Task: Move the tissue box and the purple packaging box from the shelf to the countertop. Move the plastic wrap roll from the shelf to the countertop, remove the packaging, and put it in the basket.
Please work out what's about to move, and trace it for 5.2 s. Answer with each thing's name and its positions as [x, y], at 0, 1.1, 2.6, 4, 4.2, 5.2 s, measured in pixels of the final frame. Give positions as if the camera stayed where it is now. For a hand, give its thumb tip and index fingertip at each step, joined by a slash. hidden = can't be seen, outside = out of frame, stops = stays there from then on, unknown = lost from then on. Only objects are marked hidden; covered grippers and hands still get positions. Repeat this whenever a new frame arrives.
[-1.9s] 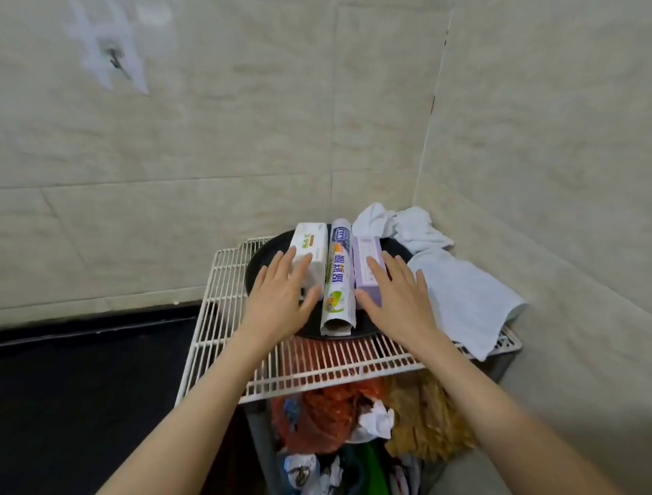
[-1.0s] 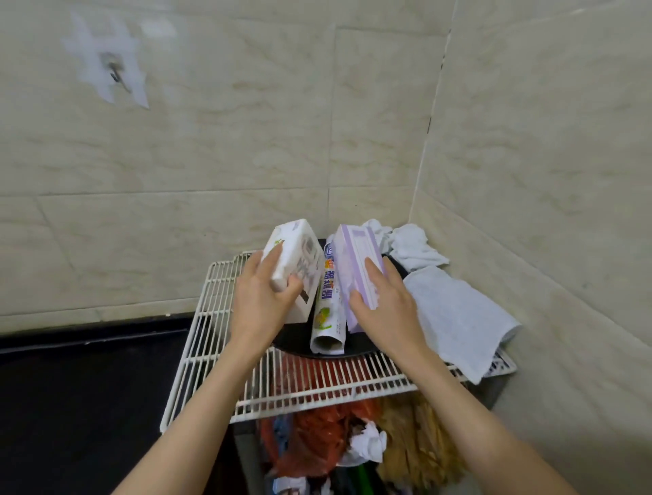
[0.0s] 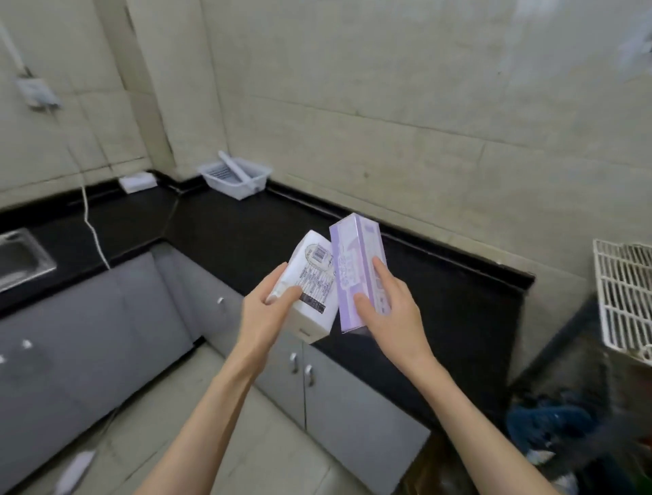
white tissue box: [309, 286] [168, 208] [157, 185] hidden hidden hidden
purple packaging box: [359, 272] [190, 191] [198, 188] hidden hidden hidden
left hand: [300, 291]/[304, 264] [158, 201]/[161, 197] [156, 193]/[159, 185] [274, 247]/[296, 237] [312, 281]/[338, 273] outside
right hand: [355, 293]/[373, 253] [193, 195]/[198, 182] [201, 195]/[204, 187] [285, 269]/[311, 260] [318, 310]/[350, 306] outside

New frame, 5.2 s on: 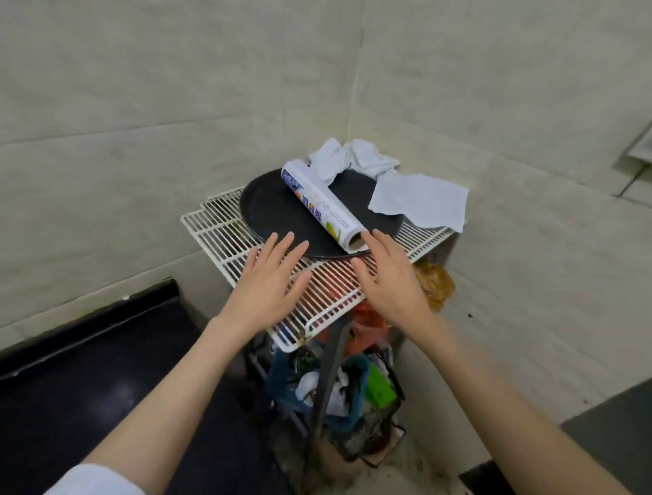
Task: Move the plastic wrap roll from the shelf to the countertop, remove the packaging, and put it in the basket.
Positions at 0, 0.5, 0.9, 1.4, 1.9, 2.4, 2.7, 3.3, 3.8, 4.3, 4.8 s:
plastic wrap roll: [324, 205] [330, 206] [331, 208] [312, 210] [146, 308] hidden hidden hidden hidden hidden hidden
printed paper sleeve of the plastic wrap: [326, 208] [331, 209] [332, 211] [316, 214] [156, 316] hidden hidden hidden hidden hidden hidden
left hand: [308, 270]/[305, 238] [344, 242]/[342, 221] [339, 238]/[342, 222] [299, 196]/[304, 199] [132, 285]/[133, 280] unknown
right hand: [354, 258]/[363, 232] [327, 201]/[328, 199] [326, 205]/[328, 189] [314, 205]/[304, 200] [181, 303]/[142, 286] unknown

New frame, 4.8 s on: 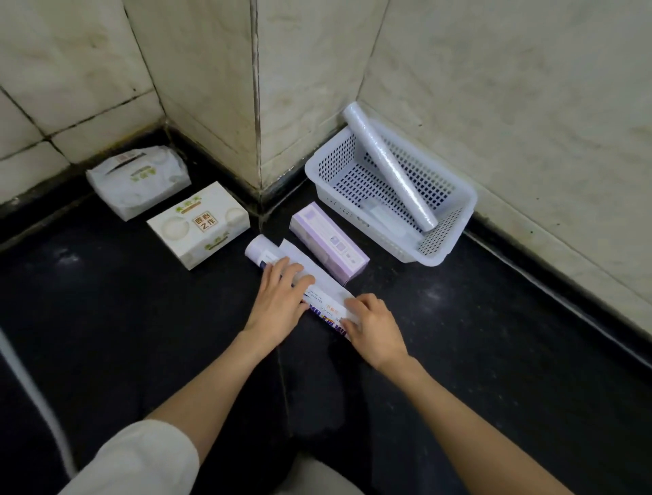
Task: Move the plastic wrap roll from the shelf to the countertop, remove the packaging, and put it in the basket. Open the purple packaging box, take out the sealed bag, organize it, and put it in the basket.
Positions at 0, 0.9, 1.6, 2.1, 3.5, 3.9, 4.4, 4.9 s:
purple packaging box: [329, 242] [329, 242] [329, 242] [329, 242] [329, 242] [329, 242] [329, 242] [342, 264]
plastic wrap roll: [318, 292] [314, 296] [559, 234] outside [372, 162] [383, 158] [396, 171] [396, 171]
printed paper sleeve of the plastic wrap: [324, 297] [322, 314] [363, 213] [505, 242] [506, 287] stops
left hand: [300, 307]/[304, 284] [295, 304]/[293, 306] [367, 253]/[366, 250] [504, 270]/[510, 275] [370, 225]/[364, 222] [371, 225]/[365, 222] [318, 241]/[337, 211] [330, 283]/[334, 235]
right hand: [345, 319]/[346, 300] [328, 320]/[338, 309] [540, 272]/[552, 261] [641, 310]/outside [385, 193]/[399, 178] [401, 191]/[411, 176] [380, 230]/[379, 215] [358, 276]/[372, 245]

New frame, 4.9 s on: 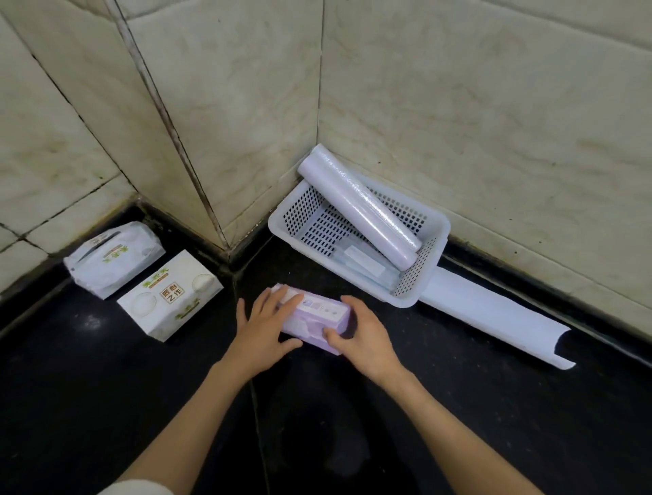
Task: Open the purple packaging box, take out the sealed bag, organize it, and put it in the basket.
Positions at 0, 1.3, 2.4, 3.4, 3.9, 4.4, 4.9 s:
purple packaging box: [311, 317] [399, 404] [401, 379] [403, 350] [397, 315] [414, 346] [461, 369]
clear zip bags with blue seals: hidden hidden hidden hidden hidden [347, 354] [386, 365]
left hand: [301, 339]/[300, 288] [368, 335]/[383, 315] [361, 331]/[366, 317] [373, 333]/[386, 300] [340, 320]/[363, 310] [367, 356]/[356, 333] [366, 344]/[365, 341]
right hand: [323, 331]/[338, 295] [387, 392]/[386, 359] [391, 393]/[403, 346] [400, 380]/[407, 320] [404, 317]/[379, 286] [426, 371]/[411, 311] [464, 392]/[459, 343]

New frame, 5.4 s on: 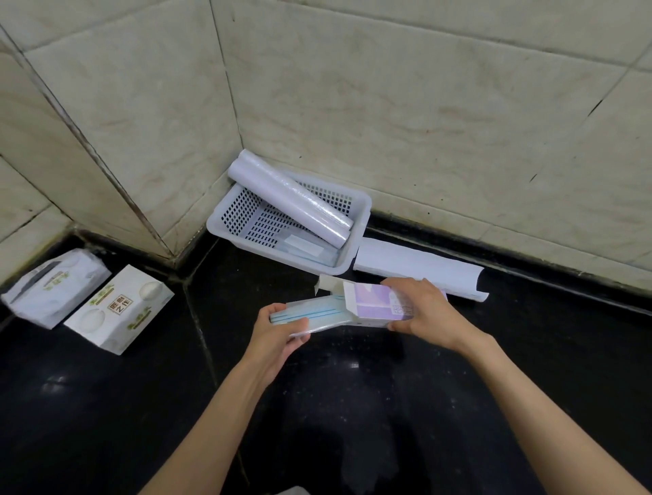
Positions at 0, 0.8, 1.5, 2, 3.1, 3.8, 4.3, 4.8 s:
purple packaging box: [383, 302] [324, 231] [366, 239] [379, 261] [387, 292] [378, 295] [406, 312] [416, 318]
clear zip bags with blue seals: [314, 315] [277, 295] [280, 286] [300, 315] [333, 346] [320, 320] [310, 324] [326, 336]
left hand: [309, 323]/[290, 303] [277, 291]/[282, 273] [258, 304]/[254, 283] [271, 319]/[286, 298] [304, 336]/[309, 300] [292, 326]/[292, 294] [283, 331]/[286, 300] [294, 332]/[305, 298]
right hand: [387, 323]/[379, 282] [347, 222]/[303, 202] [379, 254]/[363, 212] [387, 283]/[381, 239] [384, 315]/[386, 273] [374, 315]/[378, 280] [398, 308]/[405, 277] [332, 313]/[328, 313]

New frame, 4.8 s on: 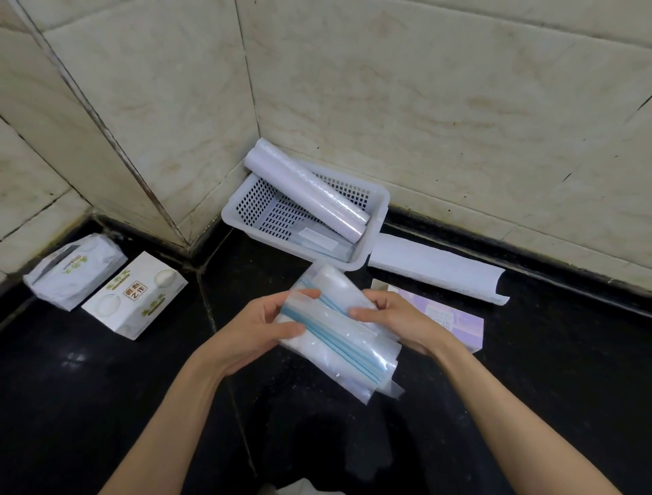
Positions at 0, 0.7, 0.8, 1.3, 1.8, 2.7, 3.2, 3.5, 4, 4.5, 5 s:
clear zip bags with blue seals: [339, 335] [336, 324] [336, 331] [336, 363] [334, 353] [326, 347] [328, 338] [328, 342] [323, 339] [316, 342] [323, 347]
left hand: [308, 330]/[319, 294] [290, 302]/[295, 263] [300, 308]/[303, 270] [313, 342]/[336, 316] [311, 336]/[325, 307] [294, 335]/[309, 299] [300, 307]/[302, 299] [306, 312]/[309, 304] [309, 299]/[308, 293] [313, 306]/[295, 280] [321, 317]/[307, 283]
right hand: [346, 312]/[341, 311] [387, 292]/[354, 303] [381, 302]/[346, 311] [369, 308]/[340, 318] [349, 315]/[335, 312] [365, 323]/[339, 321] [362, 321]/[334, 327] [358, 322]/[332, 327] [342, 326]/[321, 319] [330, 336]/[314, 323] [343, 315]/[308, 317]

